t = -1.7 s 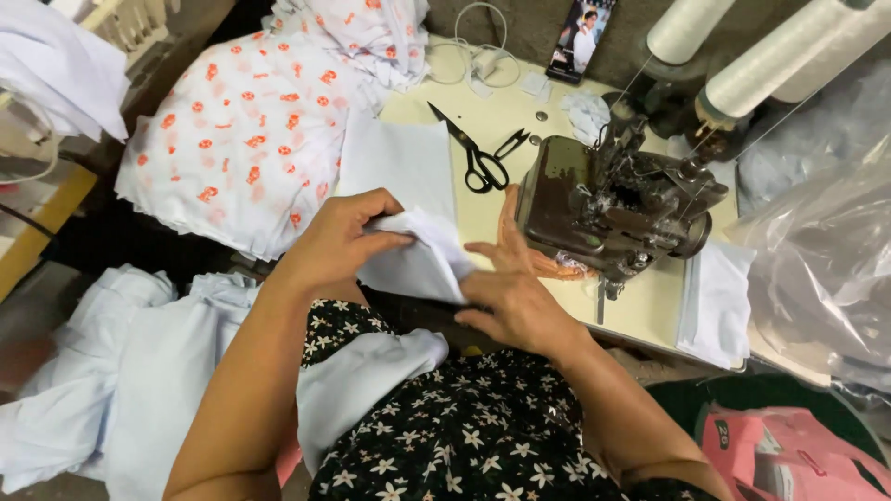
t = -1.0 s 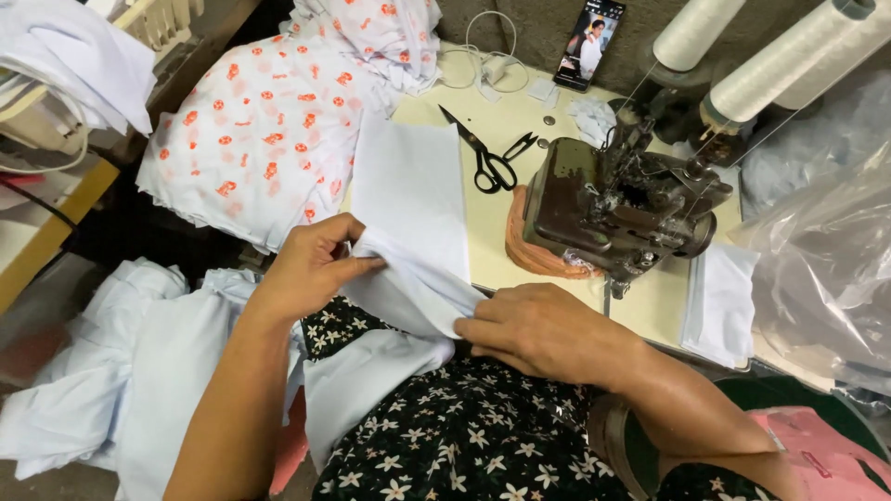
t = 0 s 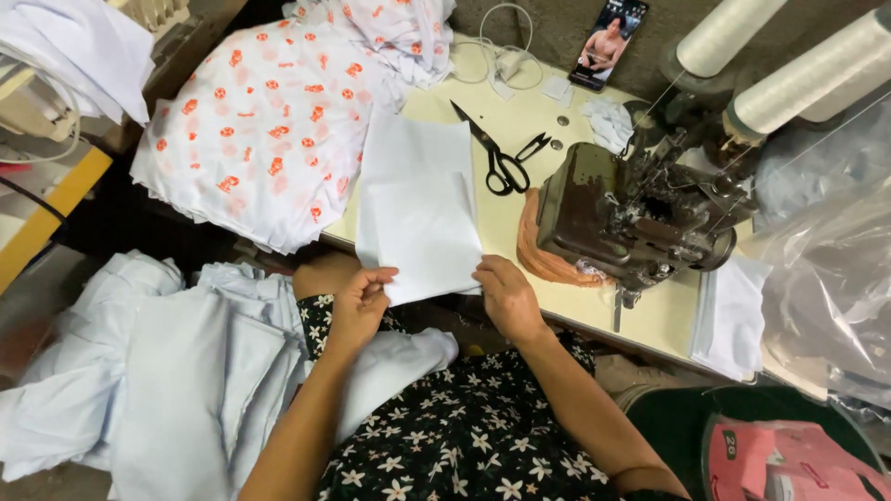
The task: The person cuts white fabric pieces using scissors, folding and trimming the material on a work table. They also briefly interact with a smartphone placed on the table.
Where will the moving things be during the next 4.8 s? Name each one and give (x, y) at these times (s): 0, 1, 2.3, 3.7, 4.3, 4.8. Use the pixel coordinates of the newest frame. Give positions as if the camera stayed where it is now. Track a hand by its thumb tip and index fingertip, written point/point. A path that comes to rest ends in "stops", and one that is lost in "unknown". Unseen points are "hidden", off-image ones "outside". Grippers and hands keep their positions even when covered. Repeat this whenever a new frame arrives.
large black scissors: (494, 152) (494, 152) (494, 152) (517, 325) (472, 301) (477, 299)
folded white fabric piece: (425, 237) (427, 233) (397, 210) (408, 212) stops
left hand: (385, 297)/(392, 283) (469, 192)/(448, 171) (456, 202)/(439, 175) (438, 247)/(437, 248) (437, 245)/(437, 253) (444, 266)/(443, 222)
right hand: (481, 272)/(475, 275) (435, 277)/(453, 237) (458, 247)/(467, 242) (552, 330)/(504, 365) (499, 294)/(450, 330) (515, 287)/(461, 319)

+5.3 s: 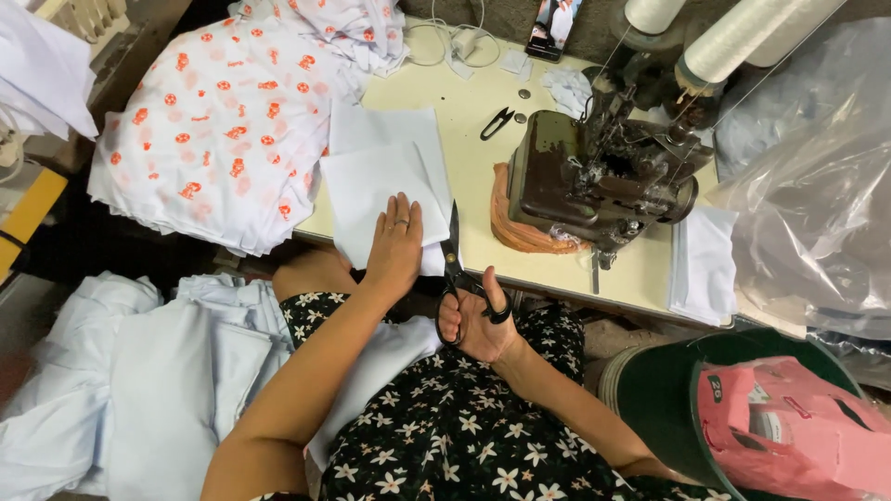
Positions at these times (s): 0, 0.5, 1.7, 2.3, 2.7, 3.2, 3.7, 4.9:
large black scissors: (455, 270) (463, 272) (466, 256) (463, 242) (460, 245) (462, 189) (458, 114) (460, 124)
folded white fabric piece: (380, 198) (391, 213) (402, 239) (404, 245) (405, 247) (407, 242) (412, 251) (316, 168)
flat white fabric sheet: (393, 131) (393, 131) (394, 166) (394, 169) (393, 169) (393, 169) (393, 169) (394, 161)
left hand: (408, 246)/(414, 205) (420, 255)/(419, 221) (441, 286)/(430, 249) (440, 293)/(434, 260) (437, 295)/(434, 261) (417, 283)/(370, 235) (391, 249)/(367, 232) (361, 184)/(358, 190)
right hand: (487, 267)/(454, 303) (486, 274)/(469, 305) (503, 263)/(458, 300) (498, 246)/(447, 277) (478, 244)/(464, 275) (445, 207)/(457, 237) (457, 149)/(464, 144) (410, 139)/(425, 130)

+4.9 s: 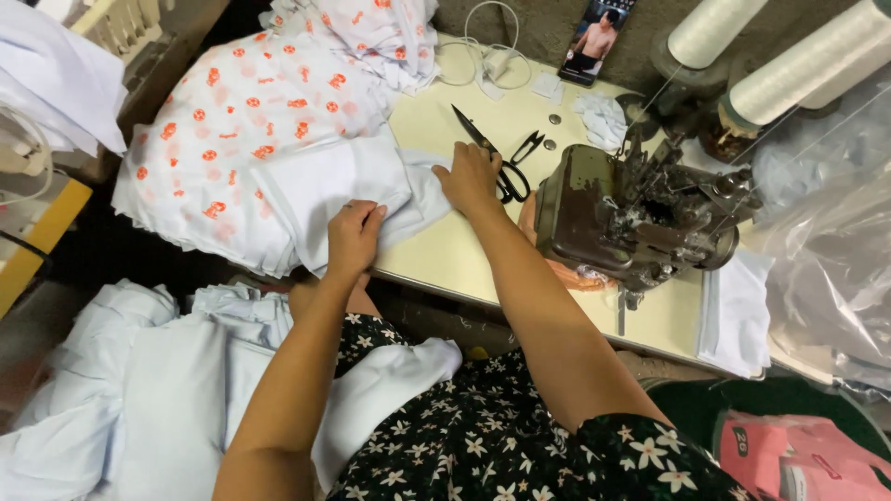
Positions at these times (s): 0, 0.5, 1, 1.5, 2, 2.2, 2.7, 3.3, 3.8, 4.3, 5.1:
large black scissors: (493, 153) (493, 153) (493, 153) (493, 153) (493, 153) (493, 153) (493, 153) (493, 153) (486, 145) (507, 129) (623, 439)
folded white fabric piece: (341, 188) (364, 191) (393, 188) (435, 282) (438, 268) (437, 270) (441, 273) (444, 269) (441, 276) (421, 271) (421, 218)
flat white fabric sheet: (425, 192) (447, 178) (456, 185) stops
left hand: (386, 207)/(382, 212) (388, 198)/(391, 206) (366, 212)/(360, 185) (394, 309)/(399, 303) (388, 252)/(380, 265) (387, 254)/(380, 266) (408, 255)/(401, 248) (433, 265)/(441, 238) (430, 275)/(427, 254) (420, 266)/(391, 223) (417, 248)/(375, 161)
right hand: (438, 161)/(452, 152) (480, 174)/(494, 148) (418, 162)/(401, 155) (500, 294)/(480, 286) (485, 257)/(495, 257) (484, 258)/(495, 256) (484, 260)/(495, 257) (444, 303)/(463, 258) (495, 165)/(498, 164) (504, 149)/(510, 148) (653, 451)/(567, 448)

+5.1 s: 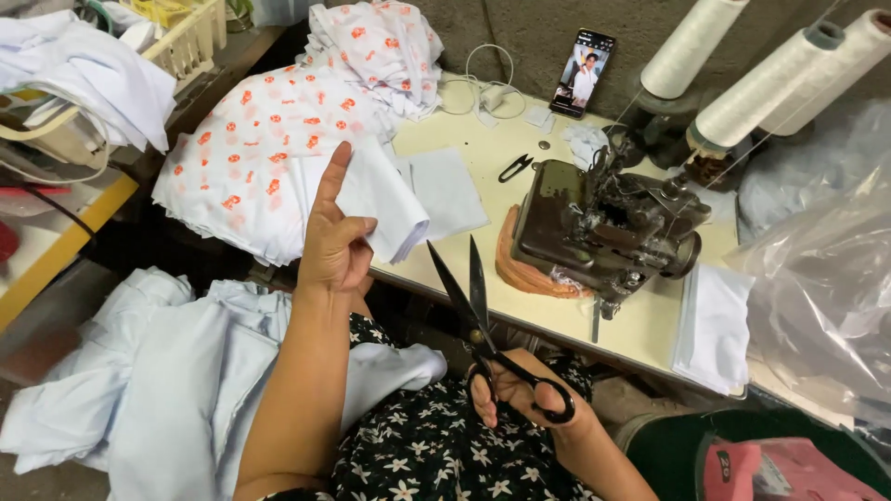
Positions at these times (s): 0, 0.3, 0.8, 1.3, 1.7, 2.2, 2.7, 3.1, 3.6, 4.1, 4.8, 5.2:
large black scissors: (480, 338) (483, 341) (491, 331) (503, 349) (518, 359) (566, 359) (563, 347) (575, 350) (688, 363) outside (629, 366) (439, 249)
folded white fabric piece: (381, 199) (386, 210) (422, 231) (450, 222) (476, 238) (514, 261) (519, 285) (542, 295) (642, 350) (745, 342) (703, 317) (703, 317)
left hand: (374, 223)/(344, 149) (383, 233)/(355, 151) (429, 275)/(386, 174) (441, 249)/(412, 174) (478, 275)/(445, 182) (512, 306)/(489, 206) (518, 294)/(507, 229) (531, 299)/(527, 231) (629, 348)/(657, 290) (742, 344)/(769, 283) (543, 339)/(555, 327) (366, 248)/(360, 220)
right hand: (544, 388)/(488, 403) (546, 389)/(490, 402) (575, 383)/(493, 403) (535, 414)/(511, 422) (561, 407)/(511, 393) (596, 411)/(520, 403) (548, 375)/(509, 402) (577, 400)/(536, 384) (674, 430)/(661, 386) outside (602, 427)/(615, 417) (440, 294)/(453, 294)

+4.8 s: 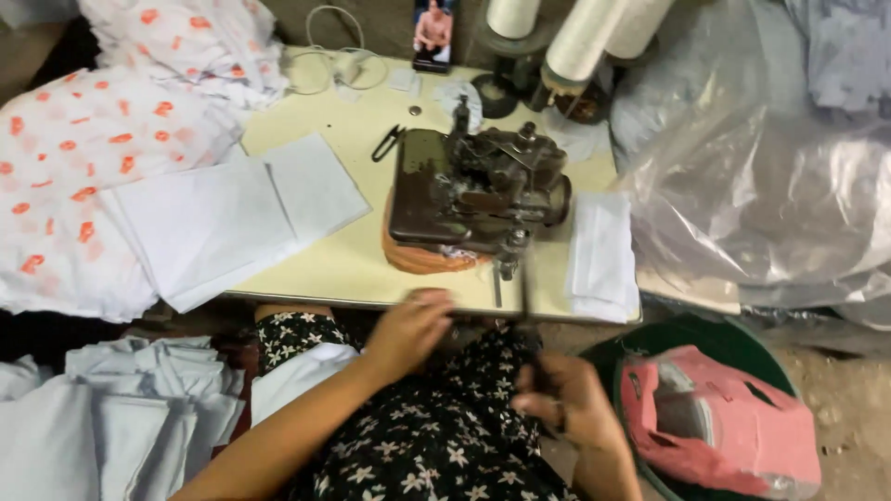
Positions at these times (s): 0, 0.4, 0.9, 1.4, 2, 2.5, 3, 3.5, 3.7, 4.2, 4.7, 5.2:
large black scissors: (529, 334) (315, 259) (323, 170) (316, 179) (316, 179) (316, 179) (316, 179) (316, 179) (316, 179) (316, 179) (319, 174) (324, 287)
folded white fabric piece: (206, 225) (206, 225) (205, 219) (212, 224) (258, 281) (275, 281) (275, 282) (269, 284) (269, 283) (295, 277) (254, 308) (172, 259)
left hand: (450, 324)/(458, 308) (241, 272)/(223, 243) (238, 258)/(241, 245) (223, 257)/(216, 232) (221, 311)/(219, 307) (217, 278)/(216, 285) (216, 282)/(212, 289) (221, 277)/(203, 270) (280, 294)/(277, 269) (288, 272)/(278, 240) (254, 301)/(263, 276) (180, 271)/(146, 228)
right hand: (515, 401)/(527, 386) (328, 307)/(345, 301) (323, 199)/(336, 191) (279, 217)/(256, 214) (337, 285)/(330, 277) (336, 268)/(348, 253) (337, 270)/(349, 252) (342, 270)/(348, 253) (339, 269)/(341, 255) (300, 243)/(312, 221) (326, 204)/(341, 194) (381, 316)/(349, 349)

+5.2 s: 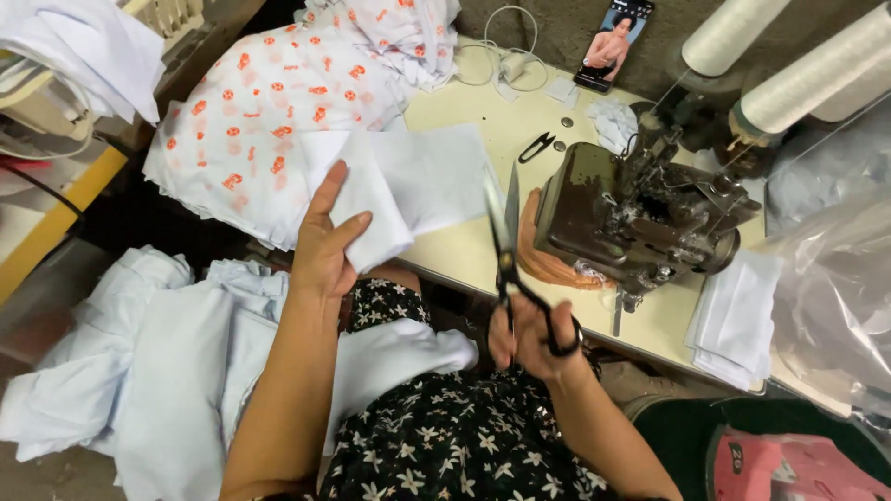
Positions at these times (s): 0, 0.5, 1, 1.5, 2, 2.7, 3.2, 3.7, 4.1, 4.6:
large black scissors: (507, 264) (492, 342) (472, 317) (503, 340) (538, 336) (562, 349) (594, 354) (611, 358) (635, 382) (719, 395)
folded white fabric piece: (366, 203) (393, 207) (388, 221) (431, 212) (477, 227) (503, 240) (548, 267) (585, 299) (601, 315) (690, 373)
left hand: (368, 215)/(344, 170) (395, 215)/(361, 162) (406, 260)/(346, 181) (450, 273)/(383, 170) (490, 294)/(430, 186) (502, 290)/(467, 195) (540, 319)/(524, 227) (562, 348)/(550, 262) (572, 360)/(568, 273) (654, 403)/(683, 318)
right hand: (551, 306)/(500, 327) (559, 379)/(500, 408) (549, 351)/(488, 388) (572, 393)/(503, 404) (610, 395)/(514, 392) (606, 410)/(529, 403) (609, 414)/(536, 374) (623, 390)/(553, 350) (658, 386)/(583, 340) (729, 464)/(694, 411)

